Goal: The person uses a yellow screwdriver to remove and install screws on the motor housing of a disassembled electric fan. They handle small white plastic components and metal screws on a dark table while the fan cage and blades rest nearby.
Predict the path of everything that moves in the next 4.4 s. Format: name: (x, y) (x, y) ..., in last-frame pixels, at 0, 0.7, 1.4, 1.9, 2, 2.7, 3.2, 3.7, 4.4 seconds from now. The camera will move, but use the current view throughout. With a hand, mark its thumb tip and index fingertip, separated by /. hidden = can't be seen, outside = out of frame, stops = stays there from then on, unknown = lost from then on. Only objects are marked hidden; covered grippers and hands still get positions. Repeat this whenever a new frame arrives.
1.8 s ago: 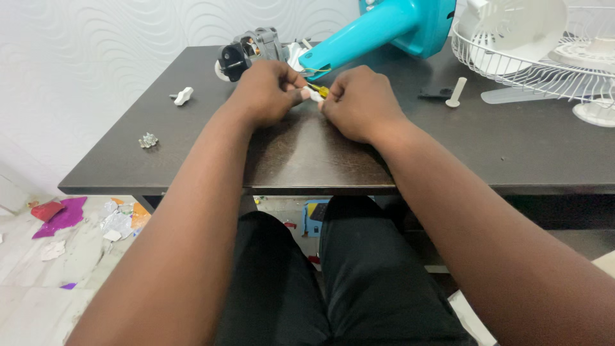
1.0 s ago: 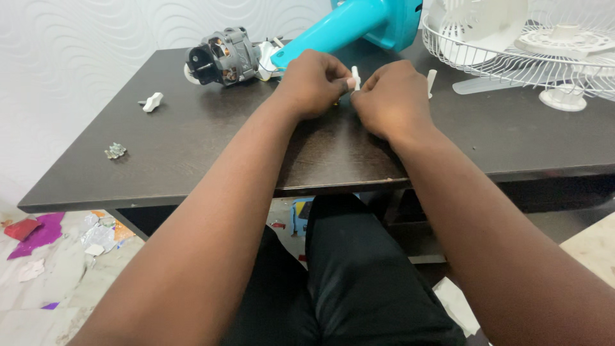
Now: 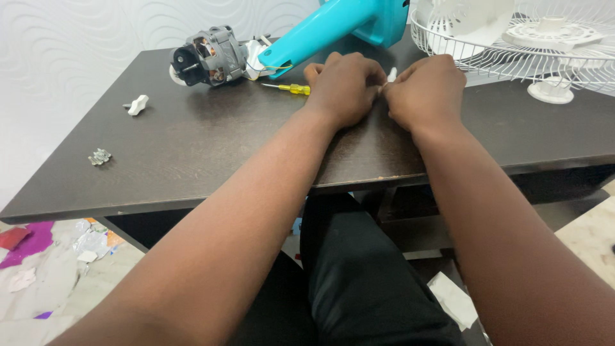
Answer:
yellow screwdriver: (294, 88) (294, 88) (294, 88) (294, 88) (294, 88) (294, 88) (294, 88) (294, 88) (279, 89)
white plastic pin: (391, 77) (410, 92) (412, 92) (416, 91) (415, 90) (416, 90) (417, 92) (397, 94) (397, 94)
white plastic gear shaft: hidden (450, 82) (429, 86) (441, 82) (436, 81) (434, 81) (436, 76) (431, 79) (423, 85)
left hand: (377, 90)/(382, 86) (391, 92)/(393, 89) (395, 100)/(385, 98) (400, 99)/(384, 98) (401, 98)/(385, 97) (403, 99)/(394, 79) (411, 94)/(405, 95) (380, 66)/(373, 69) (146, 30)/(145, 37)
right hand: (385, 86)/(394, 92) (444, 84)/(459, 85) (426, 95)/(438, 90) (431, 91)/(439, 87) (425, 94)/(436, 85) (429, 95)/(449, 76) (434, 79)/(455, 81) (403, 73)/(416, 77) (297, 84)/(307, 75)

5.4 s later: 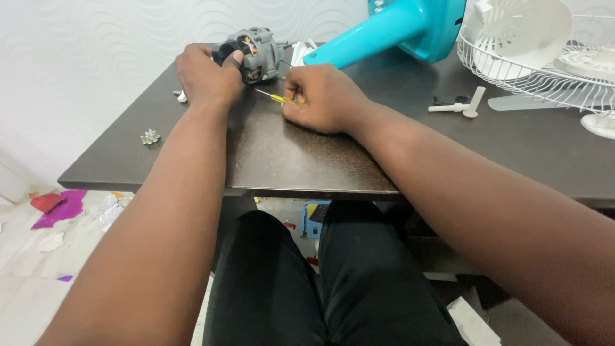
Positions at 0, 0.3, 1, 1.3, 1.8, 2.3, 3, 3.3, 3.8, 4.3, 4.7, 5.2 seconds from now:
yellow screwdriver: (281, 99) (281, 92) (305, 72) (296, 55) (294, 54) (296, 52) (310, 33) (300, 32) (281, 5) (274, 3) (276, 11) (264, 4)
grey fan motor with black gearbox: (250, 56) (245, 51) (269, 49) (275, 61) (271, 57) (273, 59) (274, 58) (279, 58) (280, 59) (279, 60) stops
left hand: (236, 57)/(207, 55) (235, 58)/(201, 39) (268, 72)/(255, 16) (293, 101)/(263, 33) (287, 82)/(253, 31) (299, 87)/(256, 35) (296, 73)/(265, 29) (286, 46)/(280, 37) (268, 16)/(267, 19) (247, 9)/(261, 33) (255, 11)/(264, 31) (254, 5)/(262, 7)
right hand: (285, 108)/(291, 97) (287, 104)/(296, 97) (302, 61)/(310, 61) (299, 66)/(308, 67) (300, 64)/(309, 63) (303, 61)/(312, 58) (314, 29)/(314, 27) (306, 34)/(305, 28) outside/(284, 1) outside/(277, 3) outside/(274, 4) (260, 17)/(257, 9)

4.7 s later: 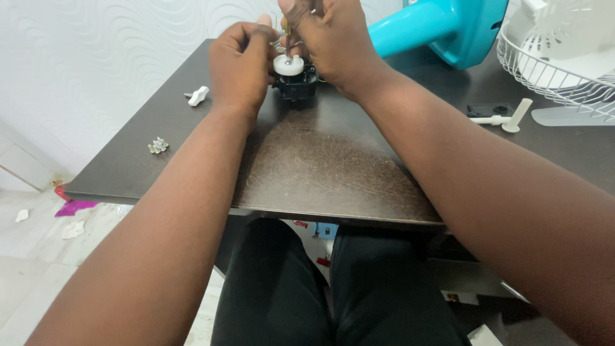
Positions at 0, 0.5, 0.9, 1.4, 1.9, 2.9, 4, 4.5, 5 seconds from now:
yellow screwdriver: (286, 21) (273, 14) (263, 10) (261, 13) (265, 14) (271, 14) (279, 23) (280, 21) (285, 27)
small metal screw: (288, 62) (288, 62) (288, 62) (288, 62) (288, 62) (290, 74) (289, 78) (294, 72) (292, 73)
left hand: (265, 18)/(275, 39) (263, 13)/(272, 14) (255, 10)/(271, 7) (258, 12)/(272, 5) (258, 12)/(278, 4) (277, 20)/(262, 2) (265, 4)/(277, 5) (261, 1)/outside outside
right hand: (283, 0)/(285, 11) (269, 27)/(266, 18) (270, 52)/(270, 33) (289, 57)/(292, 42) (291, 55)/(275, 42) (291, 53)/(276, 40) (281, 115)/(268, 44) (282, 105)/(282, 41) (284, 102)/(279, 26)

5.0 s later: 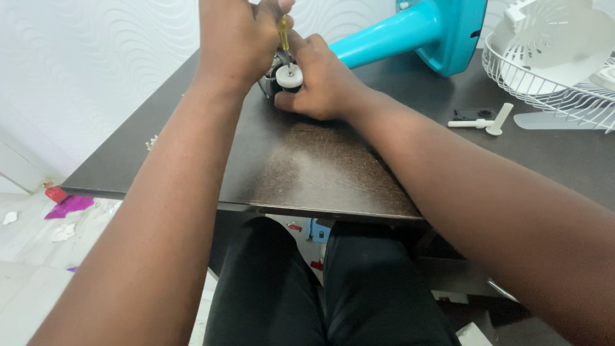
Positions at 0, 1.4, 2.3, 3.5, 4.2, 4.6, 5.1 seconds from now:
yellow screwdriver: (283, 29) (278, 20) (216, 18) (268, 19) (277, 21) (274, 22) (245, 15)
left hand: (278, 1)/outside (298, 34)/(283, 37) (247, 8)/(257, 22) (282, 26)/(276, 12) (291, 33)/(284, 24) (300, 41)/(270, 33) (268, 17)/(249, 13)
right hand: (281, 101)/(277, 27) (283, 96)/(277, 43) (279, 93)/(276, 33) (280, 95)/(277, 39) (276, 96)/(274, 50) (281, 97)/(273, 44) (281, 95)/(272, 31)

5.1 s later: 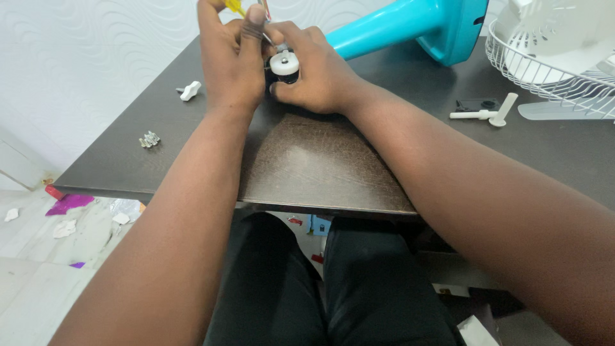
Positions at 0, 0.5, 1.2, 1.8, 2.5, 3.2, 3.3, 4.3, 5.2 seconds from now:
yellow screwdriver: (238, 9) (260, 6) (264, 9) (271, 12) (270, 13) (252, 4) (254, 4) (266, 8) (232, 20)
left hand: (261, 10)/(243, 6) (275, 16)/(280, 20) (279, 20)/(268, 6) (289, 27)/(264, 17) (295, 31)/(276, 38) (256, 7)/(272, 23) (262, 12)/(273, 21) (281, 19)/(280, 21) (249, 23)/(254, 32)
right hand: (278, 90)/(267, 25) (276, 90)/(273, 40) (278, 91)/(274, 37) (275, 92)/(272, 36) (279, 93)/(271, 37) (278, 91)/(271, 31) (278, 91)/(272, 35) (278, 91)/(272, 33) (277, 91)/(266, 29)

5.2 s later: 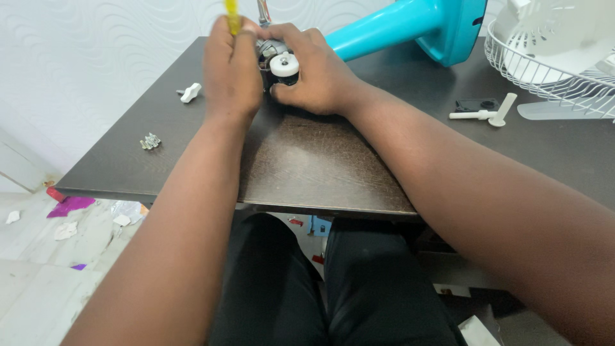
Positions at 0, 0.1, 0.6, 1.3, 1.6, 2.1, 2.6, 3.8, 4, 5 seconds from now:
yellow screwdriver: (234, 21) (253, 25) (266, 30) (269, 31) (268, 28) (270, 32) (271, 33) (272, 35) (272, 34) (227, 93)
grey fan motor with black gearbox: (279, 62) (286, 65) (291, 65) (291, 64) (293, 65) (293, 64) (294, 64) (294, 65) (293, 66) (273, 65)
left hand: (251, 25)/(255, 33) (270, 43)/(261, 51) (282, 55)/(269, 61) (284, 55)/(272, 61) (289, 52)/(272, 62) (285, 56)/(274, 62) (287, 56)/(273, 62) (287, 57)/(276, 62) (287, 52)/(274, 61) (233, 107)/(214, 110)
right hand: (278, 92)/(267, 30) (272, 91)/(267, 30) (274, 94)/(270, 33) (274, 94)/(270, 34) (278, 93)/(273, 30) (274, 95)/(275, 35) (274, 92)/(273, 40) (275, 93)/(273, 41) (275, 91)/(274, 35) (277, 93)/(267, 33)

